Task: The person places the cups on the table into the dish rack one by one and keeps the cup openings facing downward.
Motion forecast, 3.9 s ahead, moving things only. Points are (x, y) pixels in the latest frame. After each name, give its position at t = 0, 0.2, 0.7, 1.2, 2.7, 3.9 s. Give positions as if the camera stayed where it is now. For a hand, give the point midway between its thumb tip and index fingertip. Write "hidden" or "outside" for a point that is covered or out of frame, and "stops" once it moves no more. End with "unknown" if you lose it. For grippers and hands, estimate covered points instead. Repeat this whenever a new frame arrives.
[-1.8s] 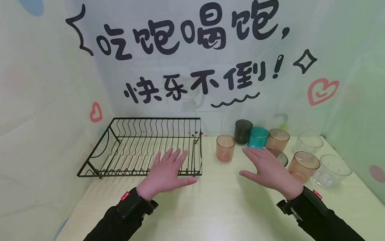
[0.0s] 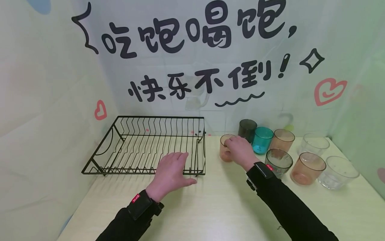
pink translucent cup: (227, 148) (228, 148) (226, 145) (225, 142) (218, 133) (218, 135)
left hand: (189, 166) (189, 167) (189, 162) (191, 153) (204, 136) (206, 134)
right hand: (222, 150) (223, 150) (224, 146) (224, 143) (225, 135) (223, 138)

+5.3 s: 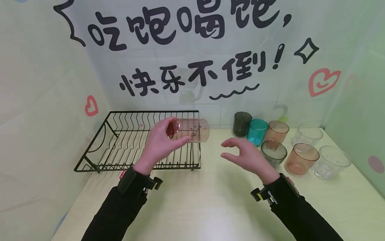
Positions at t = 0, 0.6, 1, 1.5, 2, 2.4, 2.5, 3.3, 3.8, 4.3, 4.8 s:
pink translucent cup: (191, 131) (176, 132) (162, 132) (146, 130) (130, 125) (122, 121) (122, 121) (123, 122) (125, 125) stops
left hand: (184, 131) (172, 133) (158, 133) (143, 131) (131, 121) (124, 119) (123, 120) (125, 122) (124, 124) stops
right hand: (219, 149) (222, 157) (227, 160) (234, 164) (240, 168) (242, 170) (242, 172) (244, 177) (242, 175) stops

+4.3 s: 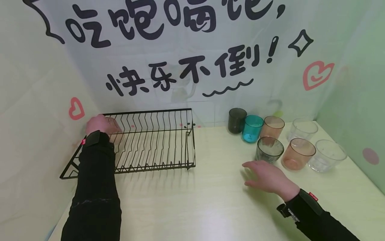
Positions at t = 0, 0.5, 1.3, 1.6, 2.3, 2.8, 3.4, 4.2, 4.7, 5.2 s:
left hand: (112, 127) (112, 128) (113, 125) (116, 122) (139, 125) (148, 131) (153, 136) (154, 139) (158, 142) (164, 148)
right hand: (239, 173) (239, 173) (240, 169) (242, 166) (247, 160) (252, 156) (258, 151) (259, 156) stops

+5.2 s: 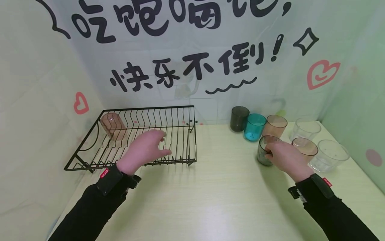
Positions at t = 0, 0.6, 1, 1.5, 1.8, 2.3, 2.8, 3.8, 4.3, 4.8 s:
smoky grey glass cup: (268, 151) (259, 147) (248, 145) (237, 142) (232, 141) (231, 137) (226, 137) (222, 137) (222, 138) (218, 137)
left hand: (167, 145) (174, 148) (181, 149) (192, 150) (197, 148) (205, 139) (210, 139) (213, 138) (212, 137) (208, 136)
right hand: (262, 155) (258, 151) (250, 147) (242, 145) (239, 144) (239, 139) (236, 140) (232, 141) (232, 142) (236, 142)

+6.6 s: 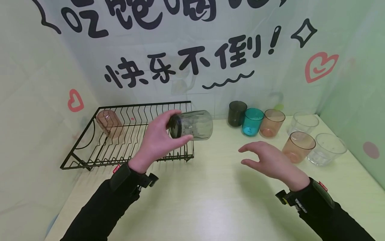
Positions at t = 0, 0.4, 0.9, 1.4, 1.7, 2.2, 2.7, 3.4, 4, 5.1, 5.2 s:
smoky grey glass cup: (191, 126) (173, 119) (156, 116) (146, 115) (142, 115) (138, 116) (136, 117) (135, 119) stops
left hand: (184, 125) (168, 118) (152, 114) (142, 114) (139, 115) (135, 115) (134, 118) (134, 120) (135, 120) (135, 113) (136, 112)
right hand: (237, 156) (242, 157) (247, 159) (251, 162) (252, 163) (253, 164) (253, 165) (259, 164) (261, 163) (273, 153) (274, 152)

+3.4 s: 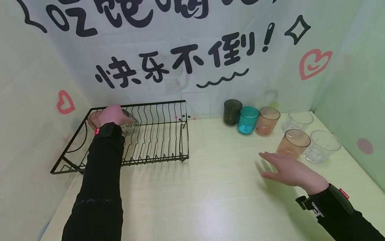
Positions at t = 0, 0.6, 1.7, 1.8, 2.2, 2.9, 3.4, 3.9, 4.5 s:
left hand: (127, 121) (128, 121) (128, 114) (129, 112) (134, 111) (147, 113) (157, 118) (172, 128) (189, 140)
right hand: (254, 163) (257, 162) (268, 152) (269, 151) (275, 148) (278, 145) (280, 144) (282, 144) (283, 145)

